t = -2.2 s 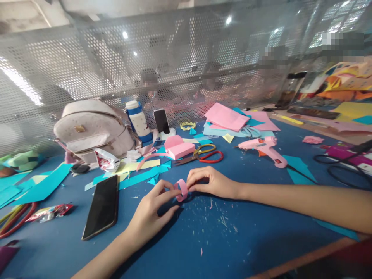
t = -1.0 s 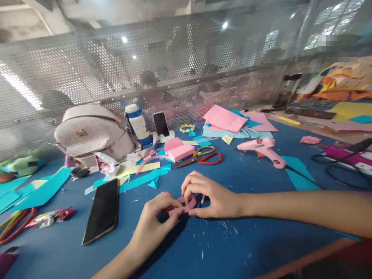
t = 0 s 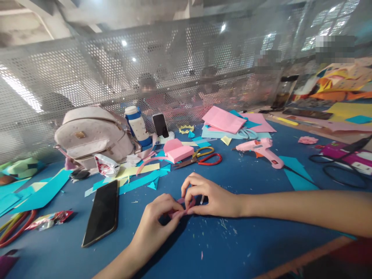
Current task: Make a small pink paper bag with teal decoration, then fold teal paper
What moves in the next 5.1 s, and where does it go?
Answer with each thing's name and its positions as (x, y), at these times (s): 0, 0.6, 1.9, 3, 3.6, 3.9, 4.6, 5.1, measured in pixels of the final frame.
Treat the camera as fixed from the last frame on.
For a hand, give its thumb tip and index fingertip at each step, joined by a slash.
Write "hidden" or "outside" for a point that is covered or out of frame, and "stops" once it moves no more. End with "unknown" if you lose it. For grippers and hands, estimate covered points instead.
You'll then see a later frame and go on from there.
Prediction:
pink paper strip: (181, 208) (181, 209) (181, 205) (183, 201) (181, 192) (174, 190) (173, 190) (179, 189)
left hand: (183, 210)/(185, 217) (183, 208)/(183, 216) (183, 206)/(183, 213) (182, 202)/(180, 210) (178, 196)/(179, 203) (176, 194)/(175, 197) (177, 195)/(177, 197) (175, 198)/(179, 199)
right hand: (188, 215)/(189, 210) (187, 206)/(188, 209) (186, 212)/(191, 208) (188, 204)/(189, 200) (193, 185)/(194, 188) (192, 196)/(192, 196) outside (190, 205)/(191, 201)

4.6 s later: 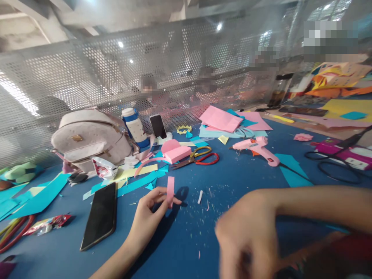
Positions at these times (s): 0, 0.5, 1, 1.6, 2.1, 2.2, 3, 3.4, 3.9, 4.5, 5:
pink paper strip: (170, 191) (176, 189) (182, 202) (187, 213) (185, 215) (185, 216) (185, 217) (185, 219) (184, 219) (180, 211) (180, 210)
left hand: (174, 196)/(175, 198) (172, 199)/(176, 200) (174, 204)/(179, 194) (180, 213)/(186, 209) (178, 215)/(193, 218) (172, 215)/(190, 223) (167, 220)/(187, 226) (171, 219)/(190, 218) (169, 221)/(192, 225) (162, 210)/(178, 214) (179, 215)/(179, 206)
right hand: outside (186, 206)/(187, 201) (186, 201)/(183, 200) (190, 201)/(190, 201) (186, 205)/(190, 202) (185, 205)/(190, 202) (184, 206)/(194, 203) (182, 208)/(193, 203) (181, 207)/(193, 203) (185, 203)/(195, 203) (186, 203)/(194, 203)

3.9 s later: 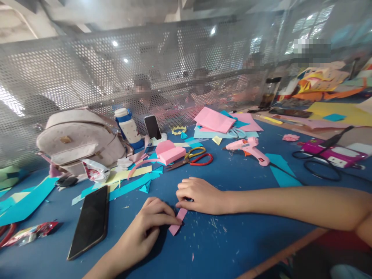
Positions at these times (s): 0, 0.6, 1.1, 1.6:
pink paper strip: (178, 221) (174, 212) (174, 212) (178, 209)
left hand: (162, 223)/(185, 226) (155, 212)/(171, 216) (172, 217)/(172, 207) (171, 211)/(179, 210)

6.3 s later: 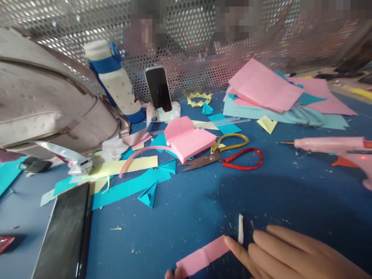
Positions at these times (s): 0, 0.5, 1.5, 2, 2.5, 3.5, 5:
pink paper strip: hidden (208, 260) outside (235, 275) (224, 237) (243, 206) (220, 199)
small pink paper bag: (189, 139) (189, 139) (189, 139) (189, 139) (189, 139) (199, 150) (213, 175)

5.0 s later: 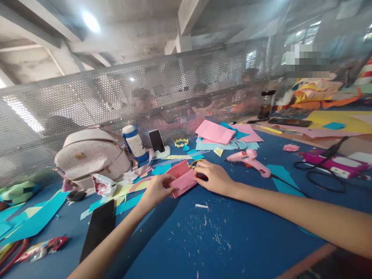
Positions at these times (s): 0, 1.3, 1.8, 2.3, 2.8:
pink paper strip: (185, 188) (186, 188) (183, 183) (185, 218) (181, 214)
left hand: (180, 188)/(178, 185) (176, 188)/(176, 181) (172, 182)/(175, 184) (167, 212)/(172, 214) (163, 212)/(172, 213)

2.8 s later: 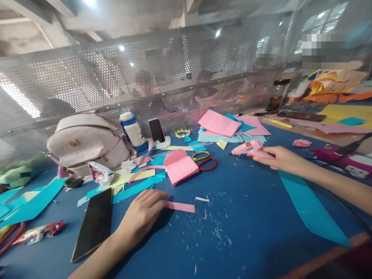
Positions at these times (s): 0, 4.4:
pink hot glue gun: (254, 150) (174, 165)
left hand: (162, 205)/(171, 206) (172, 221)/(173, 208)
right hand: (253, 156)/(254, 159) (184, 178)/(186, 185)

